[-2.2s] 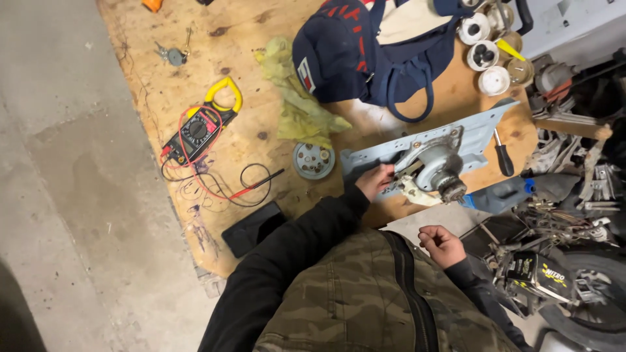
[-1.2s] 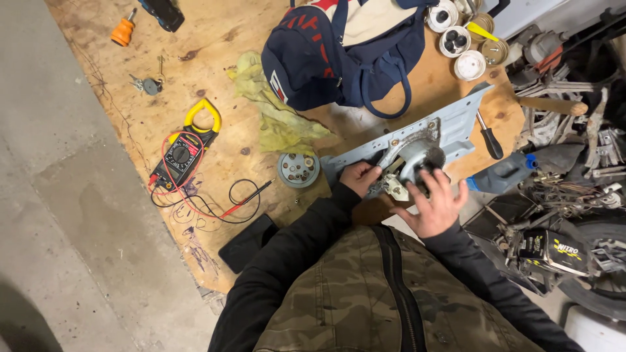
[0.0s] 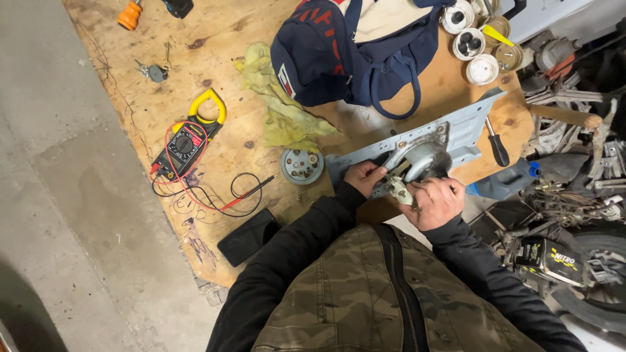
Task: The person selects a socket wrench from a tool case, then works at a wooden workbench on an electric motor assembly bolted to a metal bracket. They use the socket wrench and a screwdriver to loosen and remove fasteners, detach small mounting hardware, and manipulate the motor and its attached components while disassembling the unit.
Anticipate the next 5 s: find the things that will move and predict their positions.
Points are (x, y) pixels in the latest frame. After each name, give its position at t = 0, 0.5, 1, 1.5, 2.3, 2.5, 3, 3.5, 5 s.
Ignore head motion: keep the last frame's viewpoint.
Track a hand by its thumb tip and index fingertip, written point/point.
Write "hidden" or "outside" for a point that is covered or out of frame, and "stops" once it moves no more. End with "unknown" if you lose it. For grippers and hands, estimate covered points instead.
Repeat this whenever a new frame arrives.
left hand: (384, 169)/(382, 175) (384, 194)/(386, 170) (386, 200)/(388, 172) (389, 189)/(389, 179) (385, 186)/(389, 178) (382, 200)/(385, 178) (384, 206)/(387, 181) (380, 206)/(384, 179) (387, 198)/(386, 175)

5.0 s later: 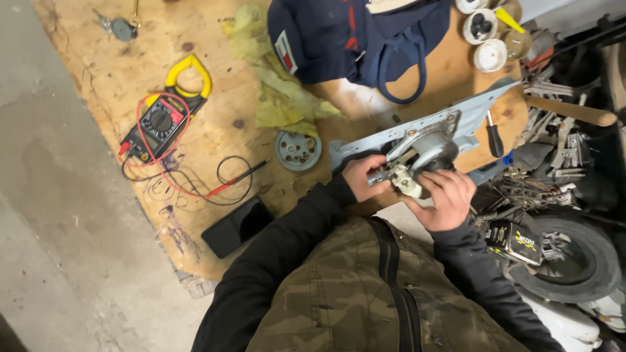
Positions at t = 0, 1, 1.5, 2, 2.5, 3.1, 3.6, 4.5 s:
motor assembly on gray metal bracket: (430, 145) (455, 147) (458, 147) (451, 142) (444, 143) (437, 141) (442, 140) (451, 142)
left hand: (387, 185)/(385, 160) (398, 172)/(416, 124) (395, 170)/(417, 122) (393, 168)/(417, 112) (389, 178)/(420, 150) (403, 172)/(400, 165) (402, 168)/(398, 161) (404, 176)/(397, 172)
right hand: (404, 194)/(424, 179) (421, 194)/(438, 175) (436, 194)/(439, 174) (423, 188)/(439, 177) (420, 186)/(436, 174) (409, 187)/(422, 174) (414, 185)/(426, 173) (421, 187)/(436, 176)

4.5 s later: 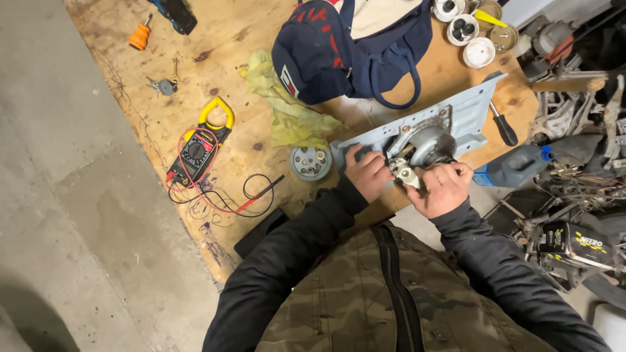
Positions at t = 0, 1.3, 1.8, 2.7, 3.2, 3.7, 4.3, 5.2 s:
motor assembly on gray metal bracket: (428, 140) (429, 141) (433, 142) (409, 134) (389, 118) (369, 89) (378, 84) (388, 88)
left hand: (394, 179)/(386, 175) (387, 183)/(389, 180) (389, 179)/(390, 175) (363, 167)/(365, 97) (344, 150)/(343, 86) (340, 130)/(325, 88) (333, 117)/(326, 99) (343, 109)/(337, 87)
right hand: (407, 184)/(418, 172) (404, 183)/(416, 172) (406, 183)/(419, 168) (381, 186)/(386, 171) (389, 176)/(400, 151) (386, 167)/(392, 153) (377, 173)/(387, 151) (375, 175)/(382, 158)

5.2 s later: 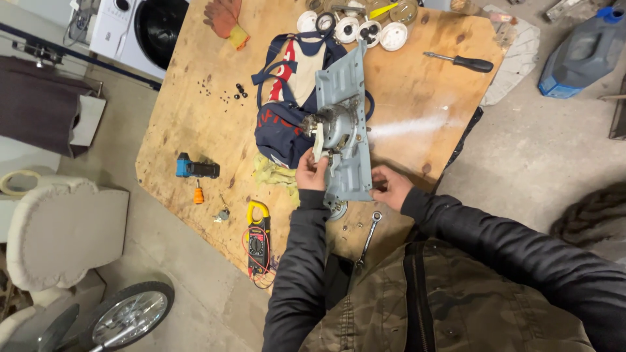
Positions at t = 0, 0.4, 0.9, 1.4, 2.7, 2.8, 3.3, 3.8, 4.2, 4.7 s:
motor assembly on gray metal bracket: (341, 126) (344, 126) (342, 138) (350, 146) (346, 150) stops
left hand: (322, 160)/(313, 148) (328, 156)/(319, 143) (329, 166)/(321, 155) (311, 166)/(326, 170) (304, 182)/(322, 184) (302, 181)/(322, 184) (307, 192)/(321, 184) (326, 191)/(324, 175) (338, 187)/(322, 171) (327, 185)/(319, 176)
right hand: (371, 193)/(371, 176) (374, 190)/(373, 174) (351, 143)/(348, 130) (337, 150)/(327, 141) (336, 159)/(321, 147) (336, 158)/(320, 150) (338, 159)/(321, 157) stops

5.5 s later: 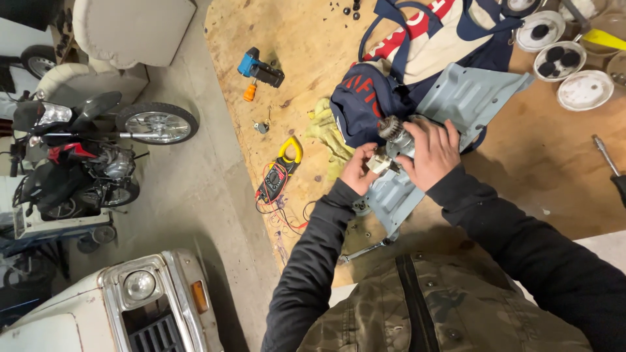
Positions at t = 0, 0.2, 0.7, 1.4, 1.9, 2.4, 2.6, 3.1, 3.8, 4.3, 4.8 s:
motor assembly on gray metal bracket: (421, 143) (421, 143) (424, 141) (427, 155) (488, 195) (519, 208) (514, 207) (522, 212) (518, 215) (516, 219) (521, 224)
left hand: (378, 168)/(373, 149) (373, 174)/(374, 162) (377, 175)/(378, 176) (383, 196)/(382, 195) (436, 239)/(433, 234) (462, 253)/(464, 249) (462, 255)/(462, 250) (468, 267)/(467, 236) (475, 281)/(472, 278) (466, 265)/(481, 256) (477, 284)/(483, 236)
right hand: (400, 159)/(408, 125) (400, 159)/(409, 124) (401, 157)/(407, 126) (414, 179)/(409, 159) (486, 231)/(519, 214) (510, 241)/(567, 238) (521, 240)/(567, 237) (505, 277)/(518, 264) (469, 269)/(485, 251) (471, 273)/(487, 258) (473, 272)/(493, 260)

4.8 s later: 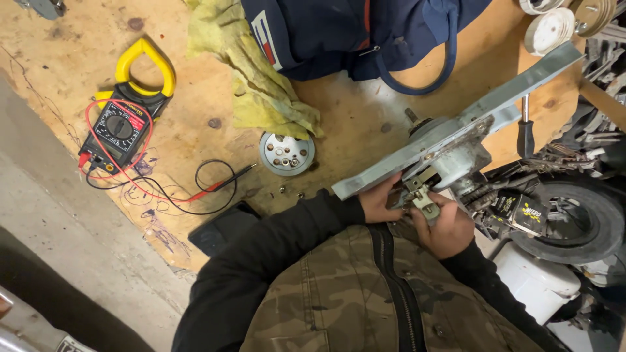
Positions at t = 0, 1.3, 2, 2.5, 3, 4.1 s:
motor assembly on gray metal bracket: (451, 154) (464, 142) (476, 141) (483, 147) (480, 148) (468, 147)
left hand: (403, 216)/(403, 167) (403, 209)/(405, 167) (409, 210)/(415, 156) (411, 200)/(420, 166) (401, 170)/(423, 170) (408, 184)/(420, 161)
right hand: (414, 210)/(436, 196) (413, 212)/(448, 190) (414, 210)/(449, 189) (430, 208)/(453, 196) (430, 210)/(449, 197) (421, 205)/(428, 194)

